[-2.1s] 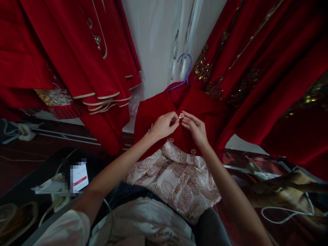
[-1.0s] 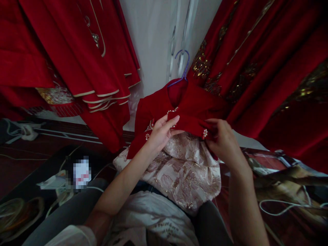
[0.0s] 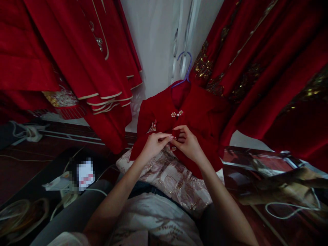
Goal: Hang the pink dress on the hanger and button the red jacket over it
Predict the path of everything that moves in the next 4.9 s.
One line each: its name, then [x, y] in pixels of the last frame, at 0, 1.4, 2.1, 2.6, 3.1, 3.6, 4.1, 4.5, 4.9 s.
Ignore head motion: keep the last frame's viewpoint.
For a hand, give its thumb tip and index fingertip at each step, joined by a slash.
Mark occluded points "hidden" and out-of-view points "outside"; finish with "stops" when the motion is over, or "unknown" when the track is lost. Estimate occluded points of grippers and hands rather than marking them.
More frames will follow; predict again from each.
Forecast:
left hand: [173, 138]/[175, 138] [160, 125]/[158, 122] [158, 129]/[156, 121] [150, 142]/[152, 139] [162, 146]/[158, 140] [162, 145]/[161, 142] stops
right hand: [171, 139]/[174, 131] [163, 123]/[162, 121] [165, 126]/[163, 122] [170, 148]/[174, 139] [177, 146]/[177, 142] [164, 144]/[167, 138] [164, 144]/[165, 139] [166, 142]/[164, 139] [166, 141]/[164, 139]

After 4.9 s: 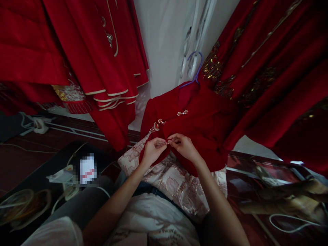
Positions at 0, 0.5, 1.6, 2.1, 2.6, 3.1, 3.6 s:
left hand: [166, 146]/[166, 143] [166, 146]/[166, 144] [169, 145]/[165, 144] [169, 144]/[166, 144] [164, 125]/[167, 123] stops
right hand: [170, 142]/[168, 140] [171, 142]/[168, 141] [175, 144]/[172, 141] [172, 144]/[171, 141] [173, 145]/[172, 144] [179, 144]/[177, 143] [191, 141]/[188, 138]

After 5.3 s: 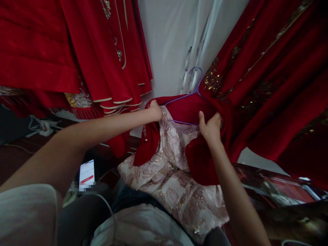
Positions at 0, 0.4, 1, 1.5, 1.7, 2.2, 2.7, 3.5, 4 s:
red jacket with flower clasps: [186, 118] [190, 115] [158, 141] stops
pink brocade dress: [174, 172] [182, 169] [182, 169] [181, 172] [185, 174] [184, 175] [184, 176] [186, 179] [184, 174]
purple wire hanger: [195, 98] [195, 98] [195, 98] [195, 98] [195, 98] [195, 98] [195, 98] [200, 102] [203, 101]
right hand: [200, 112]/[213, 111] [231, 113]/[233, 117] [233, 116]/[232, 117] [234, 141]/[235, 144] [238, 134]/[236, 136] [262, 142]/[258, 140] [266, 140]/[263, 141] [228, 117]/[232, 123] [234, 114]/[241, 120]

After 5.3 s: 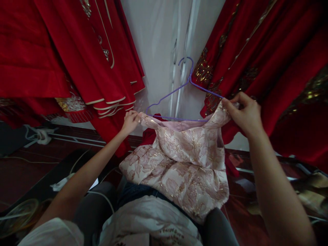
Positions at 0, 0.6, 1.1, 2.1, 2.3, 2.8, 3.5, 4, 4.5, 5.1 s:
red jacket with flower clasps: [149, 135] [149, 135] [148, 132] [139, 121] [139, 120] [156, 118] [163, 114] [175, 108] [176, 110] [173, 112]
pink brocade dress: [181, 163] [180, 164] [178, 162] [178, 163] [178, 162] [177, 167] [175, 174] stops
purple wire hanger: [189, 91] [188, 91] [188, 92] [188, 93] [187, 92] [186, 89] [184, 84] stops
left hand: [141, 113]/[142, 116] [146, 107]/[148, 109] [148, 110]/[150, 115] [151, 96]/[149, 95] [147, 91]/[145, 89] [177, 105]/[177, 104] [169, 107]/[167, 106] [168, 107]/[167, 106] [169, 109]/[168, 108] [167, 111]/[164, 110]
right hand: [224, 102]/[231, 106] [222, 102]/[230, 107] [217, 103]/[223, 108] stops

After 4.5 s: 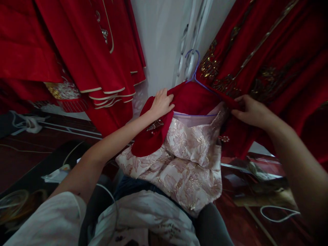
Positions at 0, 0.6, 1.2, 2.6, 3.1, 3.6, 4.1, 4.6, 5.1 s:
red jacket with flower clasps: [182, 106] [181, 109] [182, 116] [181, 118] [182, 119] [182, 118] [182, 118] [182, 120] [184, 123]
left hand: [172, 105]/[171, 104] [170, 106]/[167, 105] [183, 119]/[185, 113] [180, 118]/[181, 114] [183, 118]/[183, 116] [185, 120]/[186, 118] [182, 120]/[183, 120] [209, 160]/[209, 156] [209, 145]/[213, 153]
right hand: [231, 113]/[232, 105] [190, 120]/[195, 115] [188, 116]/[193, 110] [188, 114]/[185, 108] [188, 115]/[186, 110] [189, 117]/[188, 111] [187, 122]/[192, 110] [211, 132]/[205, 124] [249, 127]/[245, 122]

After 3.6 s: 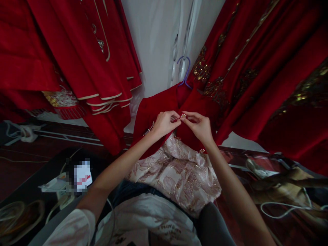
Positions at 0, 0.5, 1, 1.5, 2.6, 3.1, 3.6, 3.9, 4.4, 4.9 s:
red jacket with flower clasps: [177, 120] [178, 120] [178, 122] [180, 125] [177, 128] stops
left hand: [180, 121]/[180, 119] [177, 121]/[178, 121] [204, 159]/[204, 155] [203, 144]/[207, 151] [163, 131]/[162, 129] [156, 126]/[154, 123] [155, 124]/[156, 122] [157, 124]/[157, 121] [152, 138]/[152, 139] [153, 145]/[152, 142]
right hand: [183, 119]/[183, 112] [182, 124]/[186, 112] [204, 132]/[199, 124] [237, 125]/[233, 120] [176, 135]/[181, 130] [176, 131]/[180, 124] [160, 123]/[161, 116] [161, 123]/[161, 116] [175, 141]/[173, 138] [172, 147]/[172, 142]

